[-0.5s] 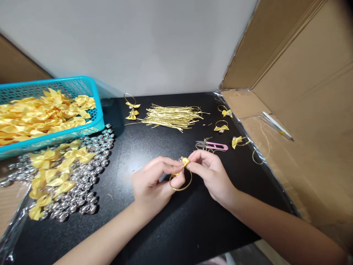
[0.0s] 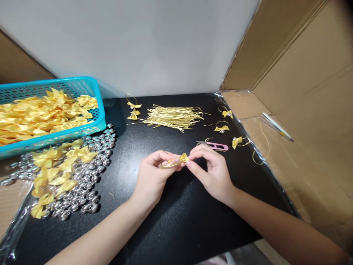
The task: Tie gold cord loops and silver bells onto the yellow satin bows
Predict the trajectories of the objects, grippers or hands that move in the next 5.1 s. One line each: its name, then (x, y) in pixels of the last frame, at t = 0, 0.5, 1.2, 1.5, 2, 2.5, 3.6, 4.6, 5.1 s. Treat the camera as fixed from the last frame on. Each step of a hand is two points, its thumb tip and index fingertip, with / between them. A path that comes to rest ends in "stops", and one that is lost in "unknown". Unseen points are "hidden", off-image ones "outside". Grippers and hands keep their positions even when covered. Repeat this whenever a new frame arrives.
yellow satin bow with gold cord loop and bell: (183, 158) (183, 158) (186, 163) (185, 162) (185, 163) (184, 162) (194, 180) (196, 182) (196, 184)
left hand: (185, 163)/(177, 163) (184, 161)/(177, 162) (186, 167)/(181, 167) (185, 164)/(179, 165) (186, 164)/(180, 165) (185, 162)/(178, 164) (192, 182)/(190, 187) (197, 180)/(189, 179) (196, 183)/(190, 181)
right hand: (187, 161)/(188, 165) (187, 159)/(187, 163) (183, 169)/(190, 172) (187, 168)/(189, 173) (192, 167)/(189, 171) (192, 178)/(184, 179) (191, 155)/(191, 145) (205, 139)/(207, 137) (206, 136)/(211, 134)

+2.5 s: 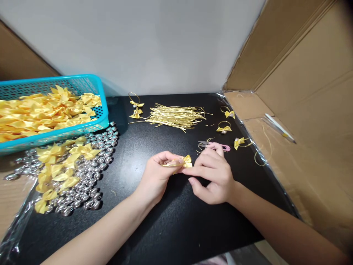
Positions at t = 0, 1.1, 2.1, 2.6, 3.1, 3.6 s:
yellow satin bow with gold cord loop and bell: (187, 161) (196, 180) (198, 181) (198, 183) (199, 185) (200, 187)
left hand: (188, 162)/(180, 163) (194, 182)/(193, 186) (199, 179)/(191, 179) (198, 183)/(192, 181) (200, 182)/(192, 182) (202, 188)/(196, 177)
right hand: (194, 177)/(186, 178) (193, 154)/(193, 144) (208, 138)/(210, 137) (209, 136)/(214, 134) stops

